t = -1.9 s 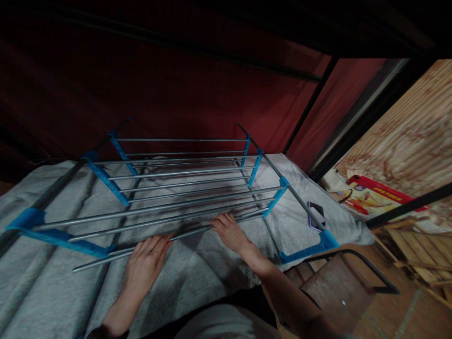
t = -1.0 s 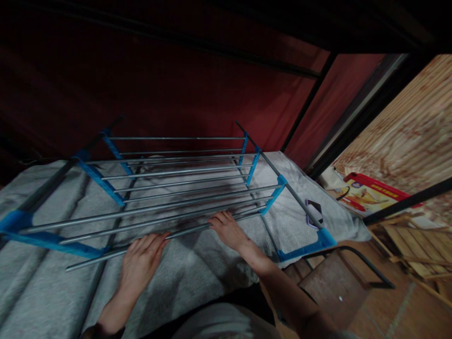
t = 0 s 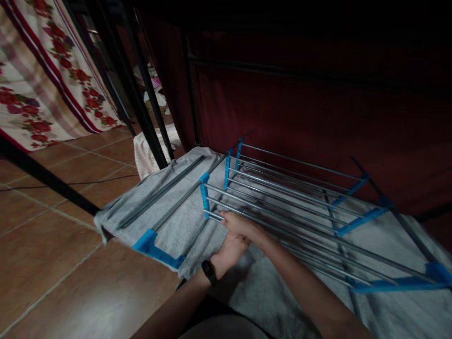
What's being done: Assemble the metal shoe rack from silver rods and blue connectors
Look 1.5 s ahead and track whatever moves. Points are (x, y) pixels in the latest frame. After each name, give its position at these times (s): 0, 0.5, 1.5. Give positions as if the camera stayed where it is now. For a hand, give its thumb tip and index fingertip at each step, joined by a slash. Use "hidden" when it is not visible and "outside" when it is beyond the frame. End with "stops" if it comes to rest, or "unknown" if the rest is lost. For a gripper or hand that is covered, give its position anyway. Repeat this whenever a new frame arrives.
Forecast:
left hand: (252, 240)/(252, 246) (198, 200)/(207, 206) (201, 196)/(207, 207)

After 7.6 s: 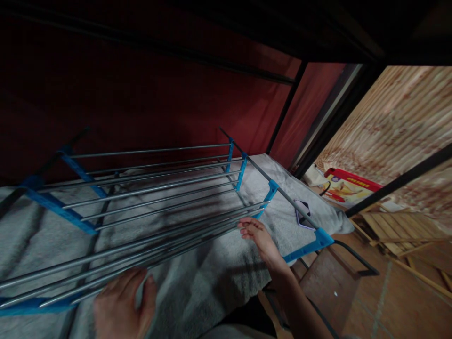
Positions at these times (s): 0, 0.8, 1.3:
silver metal rods: (180, 248) (165, 230) (162, 226)
left hand: (147, 280)/(150, 278) (189, 218)/(200, 208) (186, 217)/(195, 208)

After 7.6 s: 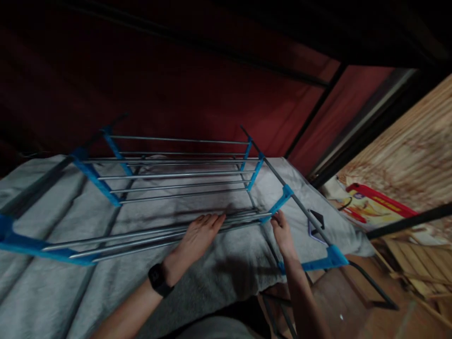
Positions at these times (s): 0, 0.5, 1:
left hand: (210, 227)/(223, 218) (222, 216)/(226, 210) (222, 220)/(226, 213)

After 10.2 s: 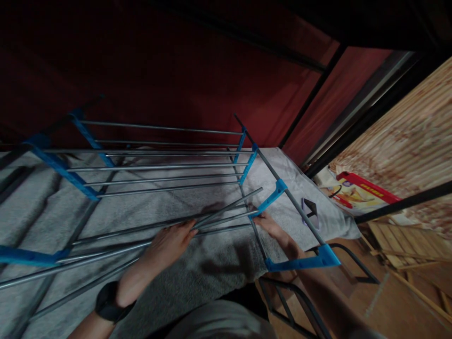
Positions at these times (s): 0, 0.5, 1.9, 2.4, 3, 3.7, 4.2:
metal shoe rack with blue connectors: hidden hidden (174, 183) (176, 182) (182, 173) (190, 172) (185, 178)
silver metal rods: (159, 241) (161, 235) (148, 220) (162, 221) (195, 208) stops
left hand: (193, 230)/(196, 224) (194, 225)/(203, 209) (182, 207)/(185, 205) (184, 207)/(187, 210) (256, 143)/(256, 146) (252, 144)/(255, 144) (256, 145)/(256, 148)

